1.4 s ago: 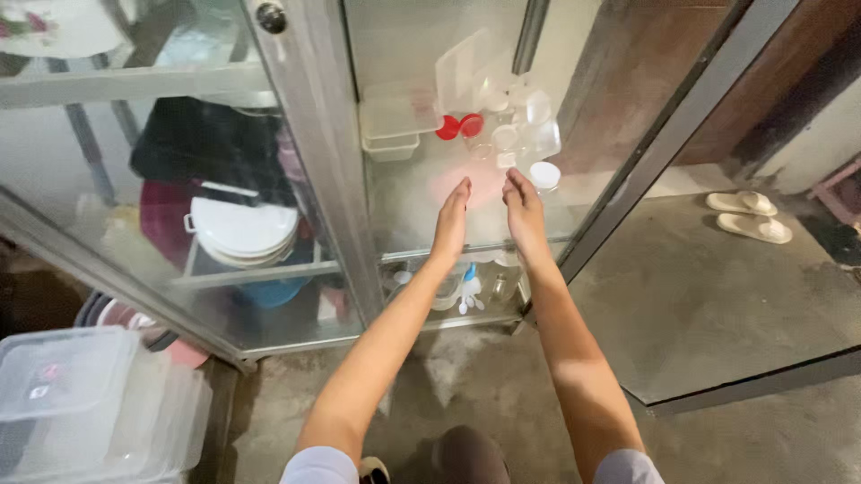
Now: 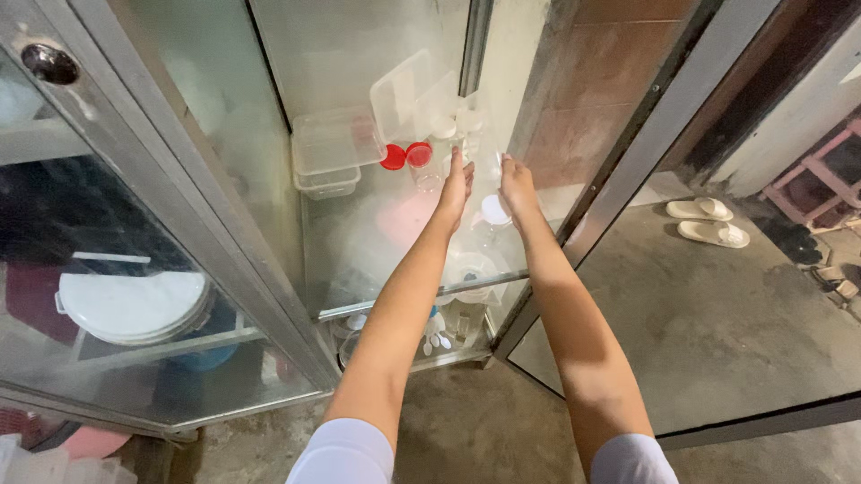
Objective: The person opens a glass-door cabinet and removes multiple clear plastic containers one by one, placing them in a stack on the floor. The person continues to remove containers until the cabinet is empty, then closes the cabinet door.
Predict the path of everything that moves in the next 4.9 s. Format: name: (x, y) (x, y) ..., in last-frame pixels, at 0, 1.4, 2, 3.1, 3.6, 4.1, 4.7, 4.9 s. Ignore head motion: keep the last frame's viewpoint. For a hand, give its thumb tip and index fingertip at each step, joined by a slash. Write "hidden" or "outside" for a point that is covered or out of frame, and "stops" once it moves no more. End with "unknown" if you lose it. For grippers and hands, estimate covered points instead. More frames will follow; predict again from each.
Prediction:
clear plastic container: (482, 161) (400, 255) (347, 358) (163, 458) outside outside outside outside
left hand: (455, 151)/(471, 165) (384, 308)/(373, 277) (325, 409)/(332, 370) outside outside outside outside outside
right hand: (505, 156)/(495, 169) (410, 340)/(381, 294) (422, 405)/(403, 370) (256, 476)/(257, 424) outside outside outside outside

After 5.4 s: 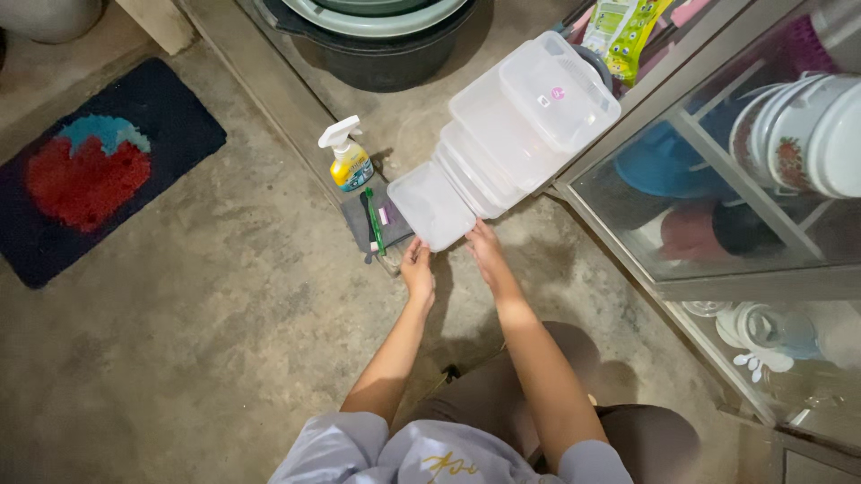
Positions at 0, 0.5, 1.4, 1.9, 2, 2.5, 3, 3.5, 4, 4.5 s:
clear plastic container: (432, 206) (449, 198) stops
left hand: (423, 243)/(420, 235) (438, 239)/(423, 227) (685, 314)/(694, 286) (777, 372)/(791, 349) (782, 383)/(797, 361) (835, 377)/(848, 357) outside outside outside outside
right hand: (467, 231)/(473, 215) (490, 234)/(499, 217) (736, 341)/(763, 308) (819, 408)/(860, 382) (837, 417)/outside outside outside outside outside outside

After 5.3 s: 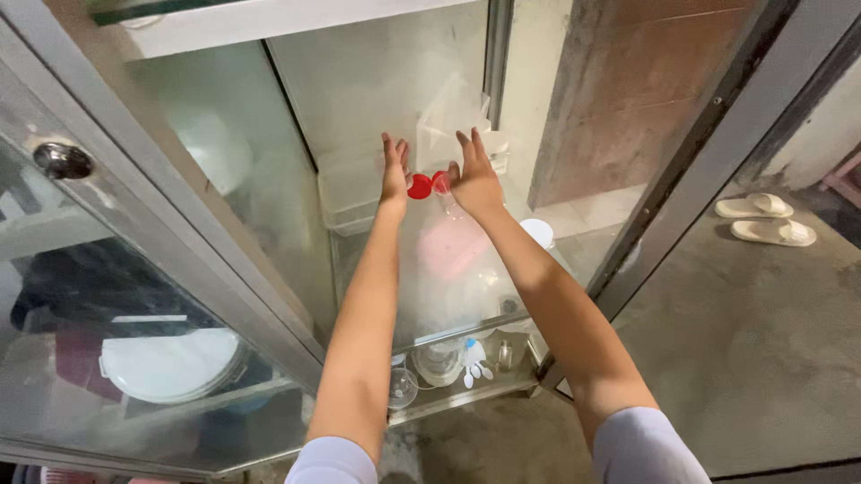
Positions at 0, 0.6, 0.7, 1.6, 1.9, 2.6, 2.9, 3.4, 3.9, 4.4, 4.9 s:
clear plastic container with white label: (449, 124) (479, 129) (484, 130) (485, 259) (461, 364) (380, 472) outside outside outside outside outside
left hand: (385, 142)/(398, 142) (416, 154)/(451, 148) (419, 159)/(454, 149) (439, 310)/(438, 283) (421, 409)/(422, 372) outside/(352, 476) outside outside outside outside outside
right hand: (453, 167)/(460, 133) (456, 158)/(510, 142) (460, 158)/(512, 152) (504, 307)/(519, 291) (490, 412)/(492, 389) outside/(438, 476) outside outside outside (97, 474)/(111, 451) (77, 433)/(75, 421)

